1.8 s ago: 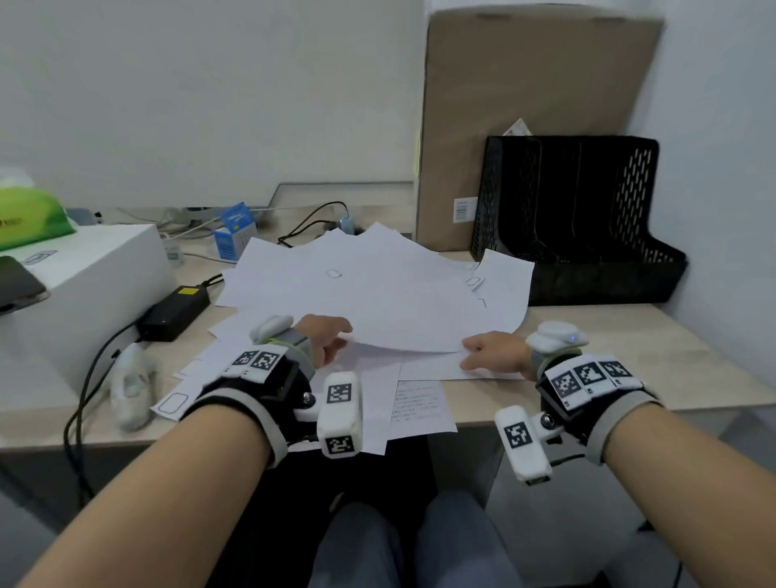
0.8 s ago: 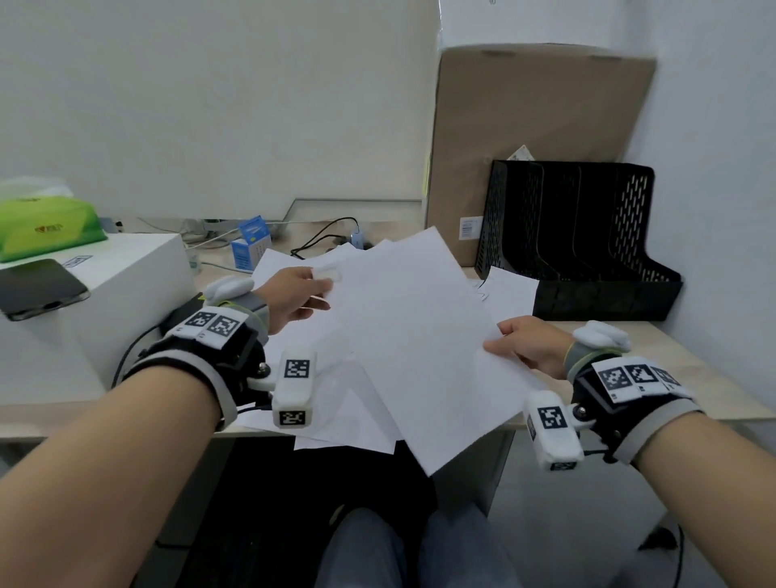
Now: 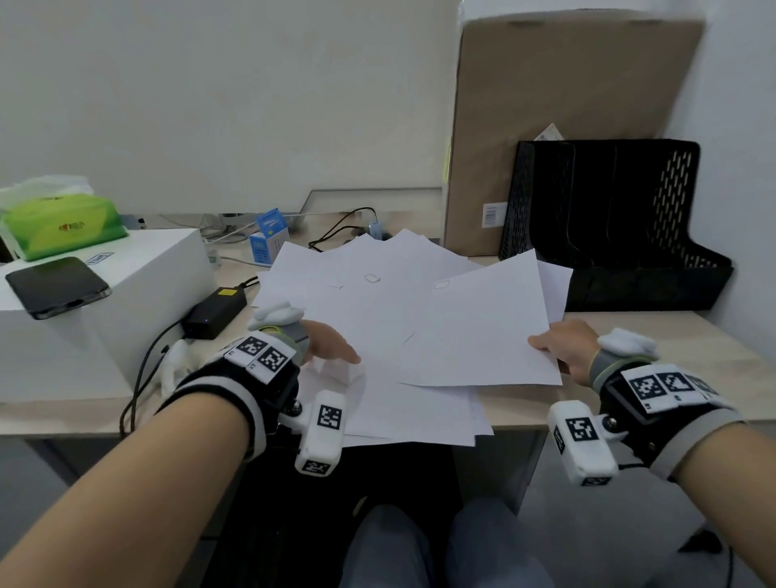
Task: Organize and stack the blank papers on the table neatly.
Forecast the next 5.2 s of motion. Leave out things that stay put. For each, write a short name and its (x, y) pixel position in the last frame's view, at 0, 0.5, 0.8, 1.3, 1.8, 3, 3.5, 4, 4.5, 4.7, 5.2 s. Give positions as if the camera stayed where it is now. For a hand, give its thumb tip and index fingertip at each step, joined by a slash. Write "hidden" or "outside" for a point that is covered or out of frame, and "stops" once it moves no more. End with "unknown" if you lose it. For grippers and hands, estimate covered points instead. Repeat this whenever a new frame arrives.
stack of blank white papers: (479, 325) (445, 344) (440, 346) (427, 337) (416, 336) (345, 300) (340, 305) (339, 311) (339, 308) (335, 300) (369, 355)
left hand: (357, 357)/(339, 346) (320, 350)/(286, 336) unknown
right hand: (531, 345)/(532, 342) (502, 353)/(508, 356) (505, 363)/(510, 364) (505, 358)/(510, 364) (478, 300)/(465, 295) (480, 346)/(486, 346) (454, 350)/(467, 339) (405, 336)/(432, 319) (467, 286)/(470, 282) (523, 252)/(520, 250) (526, 276)/(509, 274)

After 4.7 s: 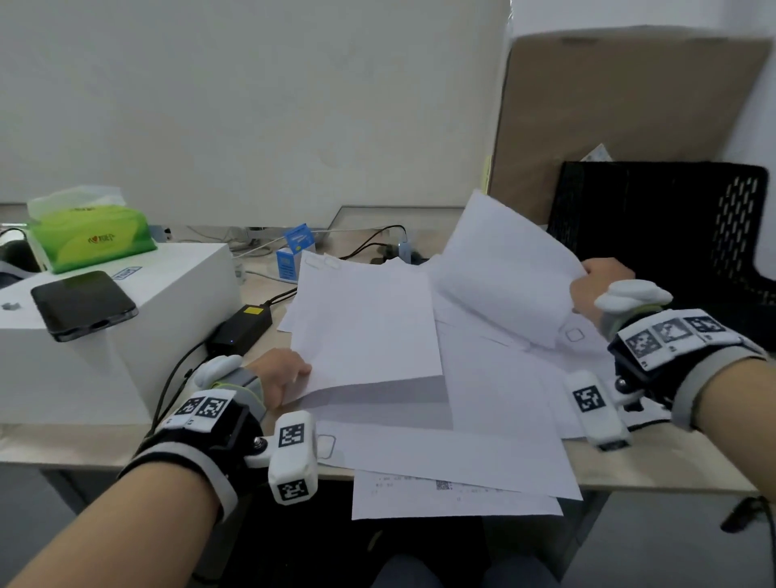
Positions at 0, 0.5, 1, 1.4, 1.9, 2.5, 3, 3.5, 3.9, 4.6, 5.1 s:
stack of blank white papers: (366, 325) (405, 388) (406, 382) (407, 383) (424, 370) (458, 379) (455, 365) (453, 343) (462, 334) (372, 314) (366, 324)
left hand: (307, 372)/(308, 371) (337, 395)/(346, 395) (334, 400)/(343, 399) (325, 387)/(340, 387) (353, 378)/(357, 363) (398, 389)/(396, 383) (400, 393)/(395, 382) (391, 383)/(391, 371) (396, 386)/(399, 375) (335, 358)/(323, 360) (316, 364)/(306, 365)
right hand: (579, 282)/(573, 280) (589, 311)/(567, 308) (582, 320)/(561, 348) (578, 336)/(555, 325) (533, 319)/(536, 328) (629, 343)/(643, 343) (629, 327)/(647, 310) (540, 325)/(563, 319) (525, 345)/(523, 336) (609, 326)/(606, 328) (578, 359)/(575, 360)

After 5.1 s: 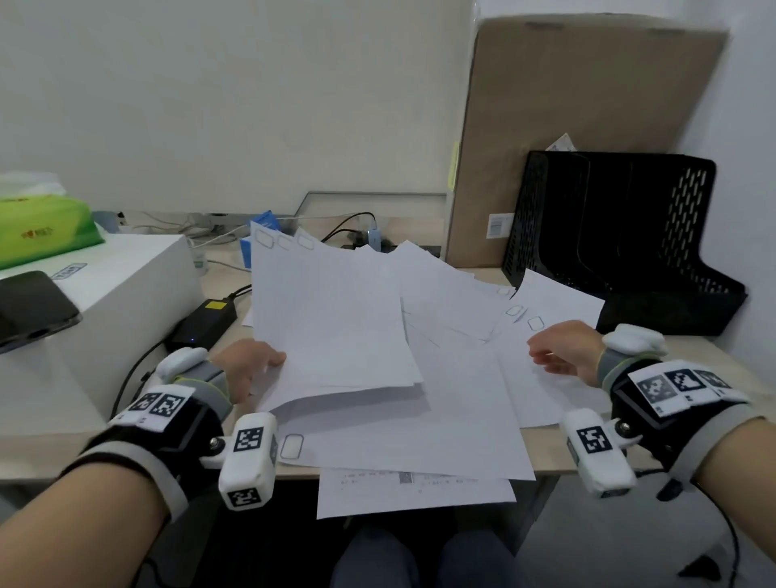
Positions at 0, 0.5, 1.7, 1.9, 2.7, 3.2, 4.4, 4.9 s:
stack of blank white papers: (333, 318) (347, 298) (371, 352) (406, 367) (399, 356) (428, 286) (523, 280) (523, 250)
left hand: (282, 360)/(273, 360) (301, 322)/(289, 326) (310, 376)/(305, 378) (318, 400)/(318, 403) (333, 401)/(341, 389) (366, 321)/(380, 315) (262, 344)/(276, 338) (344, 300)/(352, 296)
right hand: (537, 350)/(533, 351) (436, 326)/(463, 303) (522, 279)/(495, 274) (528, 347)/(497, 355) (482, 323)/(506, 306) (486, 311)/(485, 313) (563, 300)/(571, 297) (563, 262)/(567, 256)

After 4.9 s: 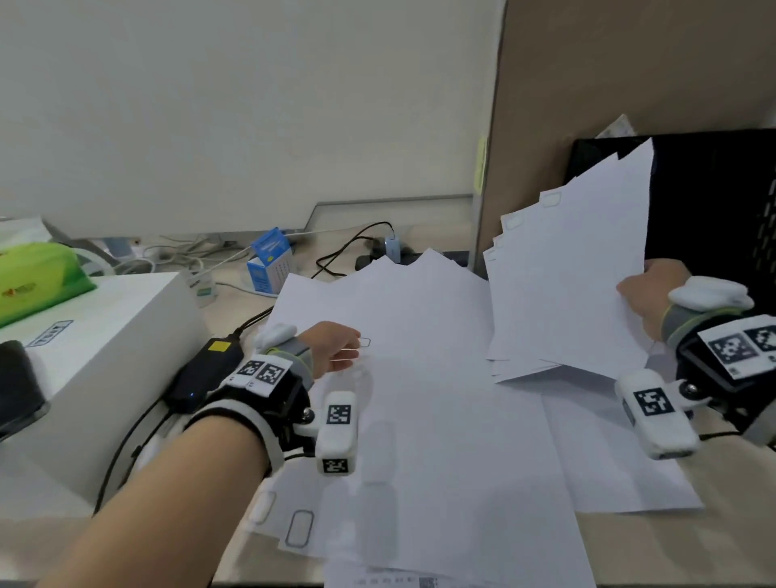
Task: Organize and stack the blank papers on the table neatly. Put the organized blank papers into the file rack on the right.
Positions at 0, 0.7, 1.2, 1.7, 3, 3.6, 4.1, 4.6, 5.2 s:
stack of blank white papers: (570, 273) (621, 258) (613, 256) (588, 268) (464, 283) (441, 311) (451, 308) (466, 285) outside
left hand: (354, 342)/(363, 340) (420, 321)/(414, 315) (370, 331)/(372, 331) (393, 357)/(403, 379) (351, 296)/(343, 294) (380, 273)/(383, 252) (416, 312)/(414, 291) (436, 309)/(429, 295) (665, 164)/(648, 153)
right hand: (624, 290)/(628, 279) (687, 276)/(689, 273) (672, 279)/(677, 273) (647, 292)/(655, 285) (525, 304)/(523, 290) (484, 329)/(482, 302) (487, 342)/(485, 321) (513, 320)/(509, 313) outside

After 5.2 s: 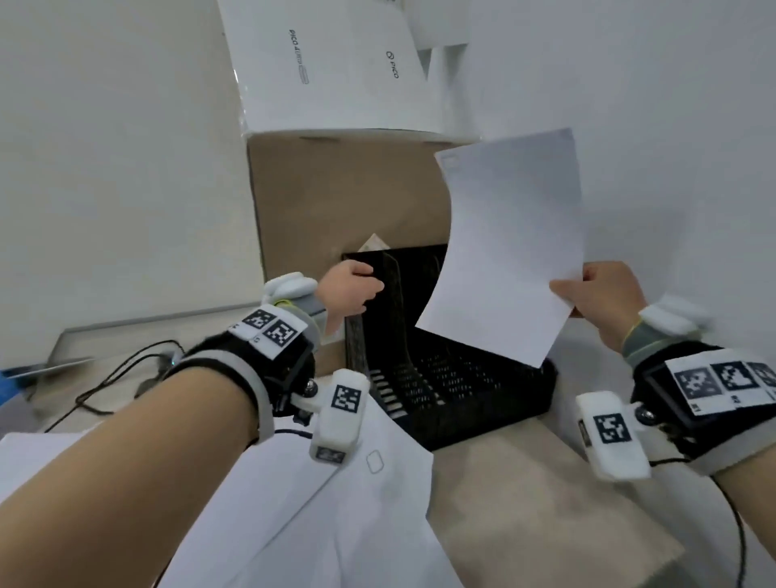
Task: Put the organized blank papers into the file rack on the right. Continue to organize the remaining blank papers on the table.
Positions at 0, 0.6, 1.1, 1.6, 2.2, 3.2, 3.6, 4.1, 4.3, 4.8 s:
stack of blank white papers: (509, 249) (534, 264) (534, 259) (509, 279) (513, 321) (509, 326) stops
left hand: (383, 282)/(376, 271) (585, 212)/(517, 207) (557, 202)/(533, 197) (526, 236)/(509, 224) (543, 278)/(507, 262) (323, 374)/(330, 372) (185, 543)/(189, 533) (140, 577)/(109, 576) (156, 559)/(134, 554) (188, 517)/(176, 527)
right hand: (552, 286)/(557, 297) (576, 295)/(569, 308) (575, 288)/(585, 303) (539, 295)/(547, 308) (540, 314)/(539, 330) (497, 351)/(480, 355) (408, 455)/(433, 473) (318, 526)/(320, 497) (297, 578)/(320, 513) (300, 585)/(317, 515)

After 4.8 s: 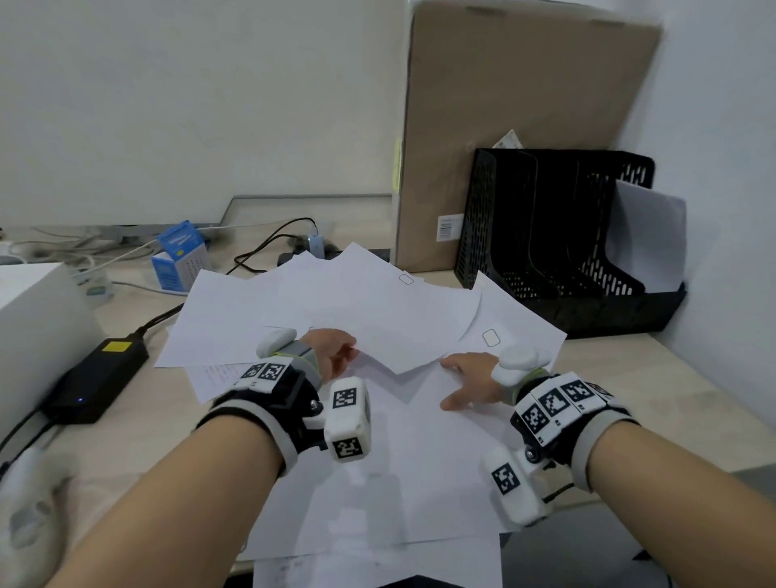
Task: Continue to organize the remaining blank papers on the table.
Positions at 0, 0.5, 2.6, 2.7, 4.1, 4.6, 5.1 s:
few blank white sheets: (394, 315) (382, 362) (414, 396) (414, 398) (428, 411) (433, 393) (468, 246)
blank white sheet: hidden (363, 294) (363, 294) (363, 294) (363, 294) (279, 310) (186, 228)
left hand: (350, 342)/(346, 344) (312, 392)/(312, 392) unknown
right hand: (439, 402)/(445, 364) (509, 367)/(522, 341) (505, 424)/(507, 414) (502, 420)/(506, 412) (499, 417)/(504, 415) (498, 415)/(497, 400) (510, 318)/(502, 303)

